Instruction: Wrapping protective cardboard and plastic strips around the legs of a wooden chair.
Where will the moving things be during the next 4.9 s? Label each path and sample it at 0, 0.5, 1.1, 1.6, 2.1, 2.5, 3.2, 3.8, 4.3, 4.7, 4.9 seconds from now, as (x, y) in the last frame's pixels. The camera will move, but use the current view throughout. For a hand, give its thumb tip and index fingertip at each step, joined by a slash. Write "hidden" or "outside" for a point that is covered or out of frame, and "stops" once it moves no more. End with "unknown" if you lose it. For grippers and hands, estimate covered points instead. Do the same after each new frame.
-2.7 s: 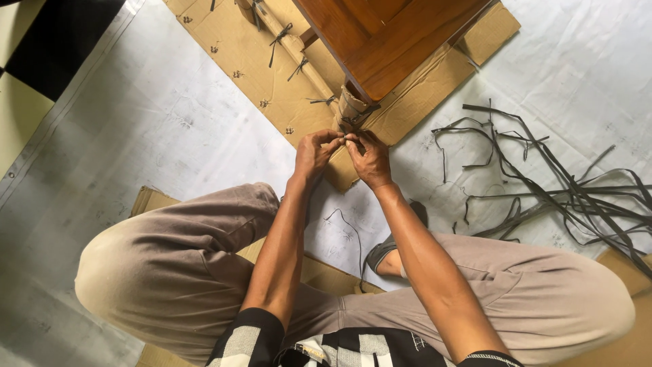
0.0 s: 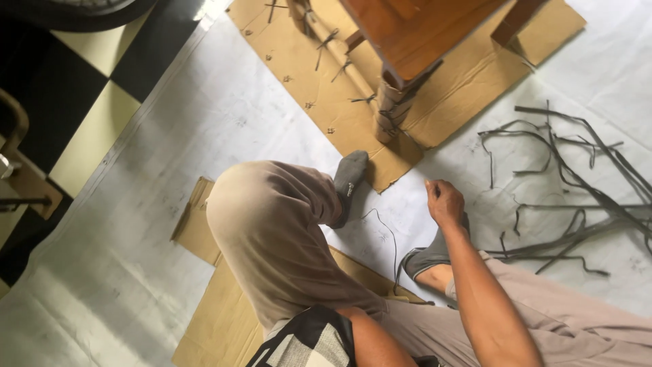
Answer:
thin black plastic strip: (490, 160) (490, 160) (490, 160) (490, 160) (463, 192) (458, 203) (460, 185) (409, 156) (406, 153) (407, 149) (406, 155)
right hand: (427, 182)/(431, 189) (439, 191)/(440, 200) (478, 212)/(474, 215) (469, 206)/(478, 199) (429, 214)/(425, 220) (446, 206)/(442, 200) (457, 157)/(449, 158) (440, 144)/(439, 147) (439, 145)/(445, 150) (425, 141)/(428, 144) (428, 155)/(427, 156)

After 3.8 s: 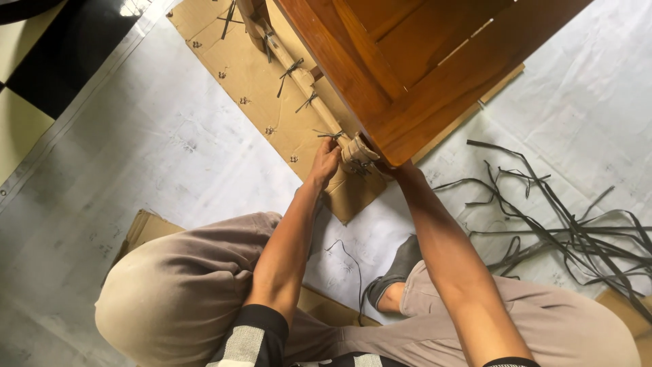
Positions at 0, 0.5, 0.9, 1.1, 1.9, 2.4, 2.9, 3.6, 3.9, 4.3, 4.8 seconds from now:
thin black plastic strip: (354, 168) (351, 165) (352, 161) (351, 166) (344, 186) (348, 185) (345, 180) (341, 178) stops
left hand: (337, 151)/(337, 132) (335, 150)/(337, 143) (337, 153)/(334, 153) (336, 159)/(334, 159) (345, 181)/(343, 182) (348, 185)/(346, 185) (349, 191)/(347, 188) (336, 189)/(337, 181) (337, 197)/(339, 191) (333, 186)/(332, 182) (333, 165)/(341, 167)
right hand: (383, 154)/(383, 157) (383, 154)/(388, 159) (370, 151)/(372, 153) (373, 165)/(371, 166) (349, 201)/(347, 199) (346, 205)/(346, 207) (346, 184)/(346, 181) (345, 186)/(345, 182) (346, 186)/(342, 179) (347, 187)/(340, 178) (345, 182)/(345, 182)

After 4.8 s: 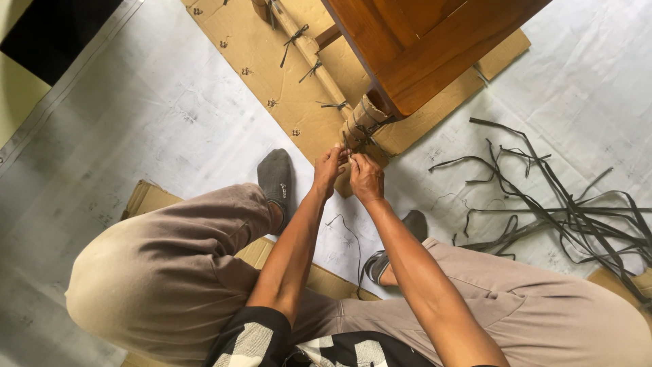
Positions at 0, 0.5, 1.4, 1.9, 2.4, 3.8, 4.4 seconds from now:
left hand: (338, 143)/(345, 146) (351, 152)/(352, 149) (336, 149)/(336, 150) (336, 143)/(334, 144) (334, 149)/(339, 143) (347, 147)/(347, 151) (346, 147)/(347, 152)
right hand: (350, 160)/(350, 160) (356, 158)/(352, 156) (370, 151)/(374, 153) (375, 151)/(377, 152) (365, 155)/(367, 154) (350, 151)/(350, 147) (354, 143)/(356, 147)

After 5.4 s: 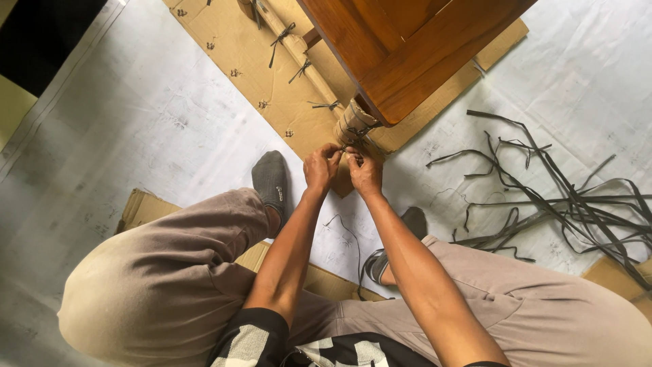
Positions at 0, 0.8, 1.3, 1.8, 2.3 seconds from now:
right hand: (348, 155)/(346, 150) (355, 158)/(360, 160) (359, 166)/(364, 168) (369, 177)/(372, 177) (377, 177)/(379, 177)

